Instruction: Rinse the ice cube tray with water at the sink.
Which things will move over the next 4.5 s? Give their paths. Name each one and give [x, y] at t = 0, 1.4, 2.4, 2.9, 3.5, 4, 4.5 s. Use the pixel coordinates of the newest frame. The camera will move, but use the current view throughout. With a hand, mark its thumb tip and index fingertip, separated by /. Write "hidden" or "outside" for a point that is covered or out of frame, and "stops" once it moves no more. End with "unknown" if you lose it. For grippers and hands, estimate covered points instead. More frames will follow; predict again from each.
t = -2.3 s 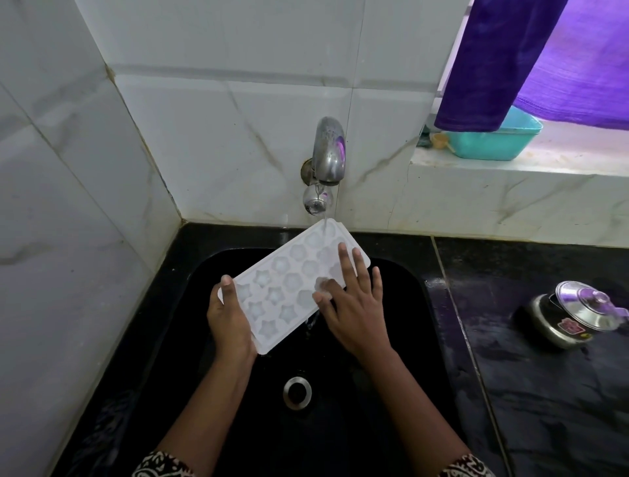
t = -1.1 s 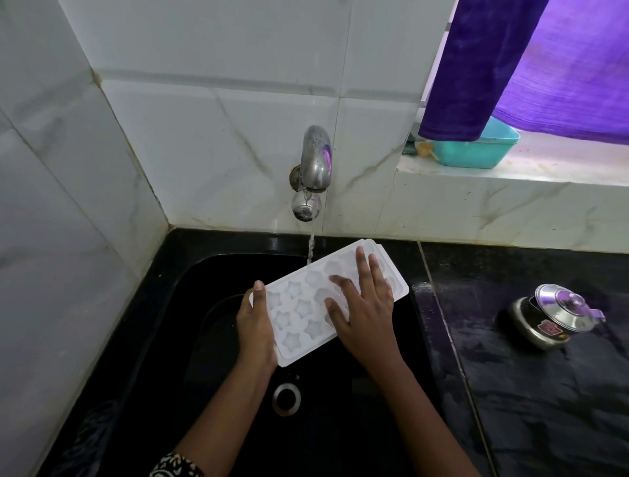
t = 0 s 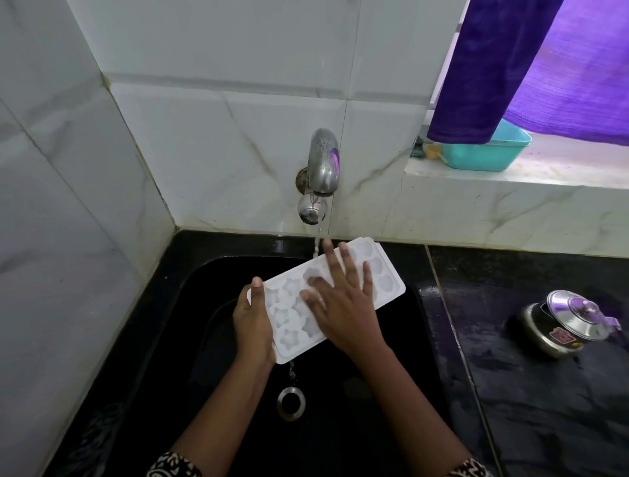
white ice cube tray: [326, 298] [332, 298] [329, 291] [334, 298] [324, 287] stops
right hand: [304, 288]/[312, 282] [312, 283]/[318, 279] [298, 285]/[310, 267] [306, 278]/[318, 277] [315, 303]/[321, 287] [300, 302]/[309, 284] [299, 288]/[310, 284]

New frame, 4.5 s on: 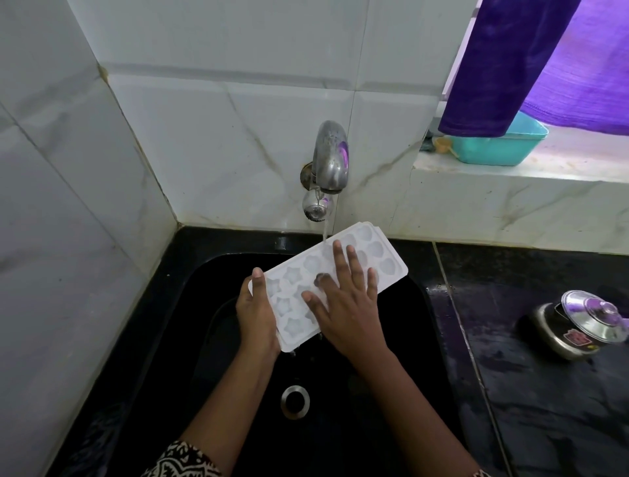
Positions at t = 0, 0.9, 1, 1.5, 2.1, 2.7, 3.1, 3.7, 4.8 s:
white ice cube tray: [327, 285] [325, 284] [324, 286] [324, 284] [322, 286] [322, 286] [322, 289] [310, 281] [315, 275]
left hand: [257, 267]/[272, 272] [257, 265]/[272, 273] [257, 265]/[271, 274] [256, 266]/[268, 273] [254, 267]/[266, 274] [253, 268]/[267, 275] [254, 272]/[268, 279] [242, 267]/[257, 271] [247, 262]/[261, 268]
right hand: [305, 288]/[315, 283] [306, 294]/[316, 283] [316, 291]/[321, 287] [308, 299]/[316, 281] [312, 290]/[316, 287] [309, 296]/[314, 280] [316, 294]/[317, 286] [327, 310]/[329, 288] [307, 304]/[320, 290]

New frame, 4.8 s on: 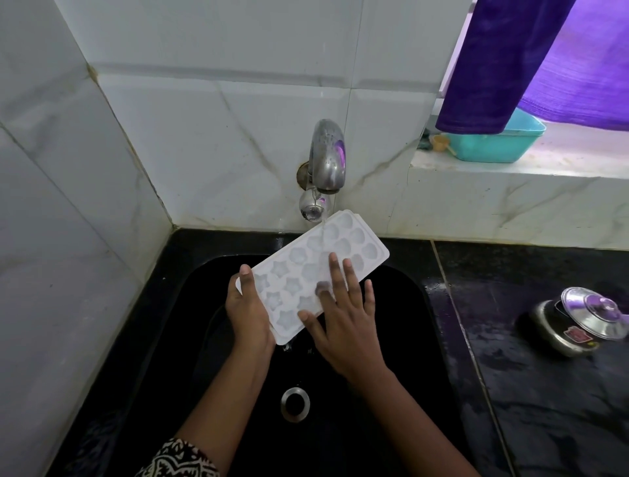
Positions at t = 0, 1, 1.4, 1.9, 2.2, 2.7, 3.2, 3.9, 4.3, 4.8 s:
white ice cube tray: [313, 276] [306, 278] [310, 282] [316, 282] [338, 295] [349, 297] [346, 296] [354, 295] [348, 293] [358, 291]
left hand: [243, 264]/[257, 270] [238, 265]/[252, 270] [243, 270]/[258, 277] [250, 268]/[264, 275] [270, 278]/[284, 283] [283, 275]/[297, 279] [279, 273]/[293, 278] [289, 272]/[303, 277] [282, 270]/[298, 275] [290, 269]/[305, 274]
right hand: [305, 305]/[318, 291] [311, 307]/[316, 290] [319, 299]/[322, 294] [308, 311]/[317, 294] [340, 300]/[341, 287] [309, 289]/[318, 290] [305, 291]/[315, 284] [307, 286]/[320, 285] [301, 290]/[313, 282] [311, 282]/[322, 281]

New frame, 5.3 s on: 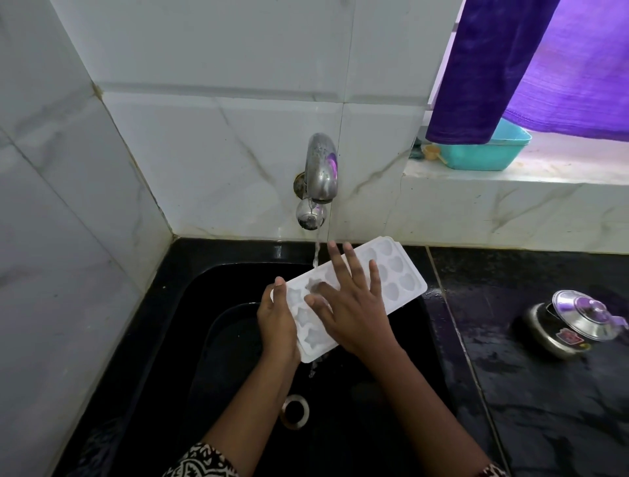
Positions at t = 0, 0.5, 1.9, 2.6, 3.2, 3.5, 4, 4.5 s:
white ice cube tray: [348, 298] [347, 295] [338, 278] stops
left hand: [281, 277]/[296, 283] [280, 275]/[295, 281] [270, 261]/[285, 268] stops

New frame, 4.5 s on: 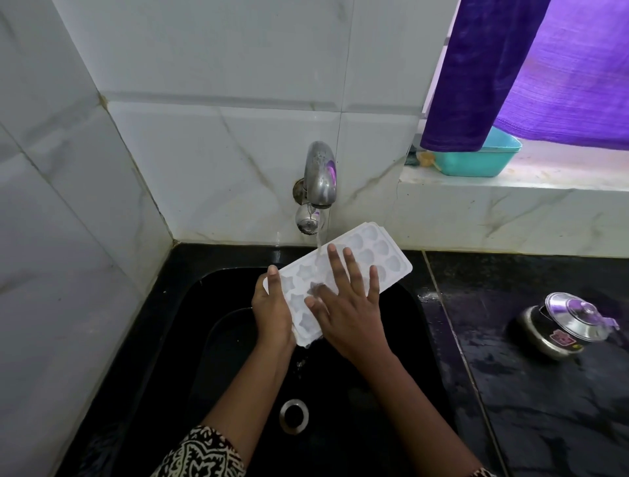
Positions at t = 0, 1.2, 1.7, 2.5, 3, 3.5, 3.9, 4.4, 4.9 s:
white ice cube tray: [337, 283] [329, 278] [327, 277] [319, 270] [323, 271] [323, 276] [323, 279] [342, 290] [354, 295]
left hand: [271, 266]/[285, 271] [264, 262]/[279, 269] [259, 261]/[274, 266] [255, 257]/[267, 262] [258, 257]/[271, 262] [258, 263]/[271, 269] [258, 264]/[272, 269] [265, 287]/[307, 282] [278, 284]/[320, 282]
right hand: [312, 293]/[318, 292] [320, 314]/[325, 306] [311, 314]/[317, 302] [302, 310]/[311, 296] [304, 303]/[314, 298] [312, 312]/[319, 305] [359, 286]/[353, 271] [389, 280]/[411, 261] [364, 290]/[375, 263]

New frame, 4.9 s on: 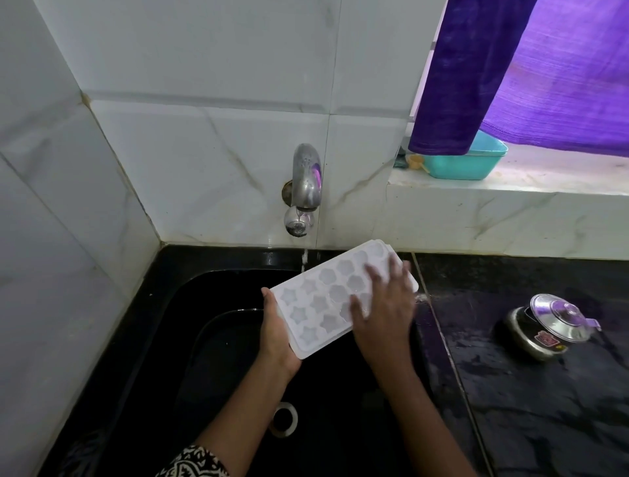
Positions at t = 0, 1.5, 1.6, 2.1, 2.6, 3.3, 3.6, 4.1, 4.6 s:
white ice cube tray: [342, 297] [350, 287] [355, 290] [350, 293] [352, 296] [347, 277] [342, 275] [345, 276] [339, 275]
left hand: [265, 287]/[309, 284] [275, 275]/[320, 266] [277, 273]/[326, 267] [272, 276]/[324, 271] [272, 280]/[316, 275] [266, 264]/[322, 266] [262, 262]/[317, 258] [267, 263]/[321, 259] [260, 263]/[314, 261]
right hand: [351, 292]/[363, 265] [283, 294]/[299, 287] [293, 287]/[305, 286] [289, 296]/[298, 288] [280, 296]/[294, 294] [296, 316]/[299, 295] [285, 306]/[295, 294] [288, 297]/[299, 293] [292, 296]/[299, 293]

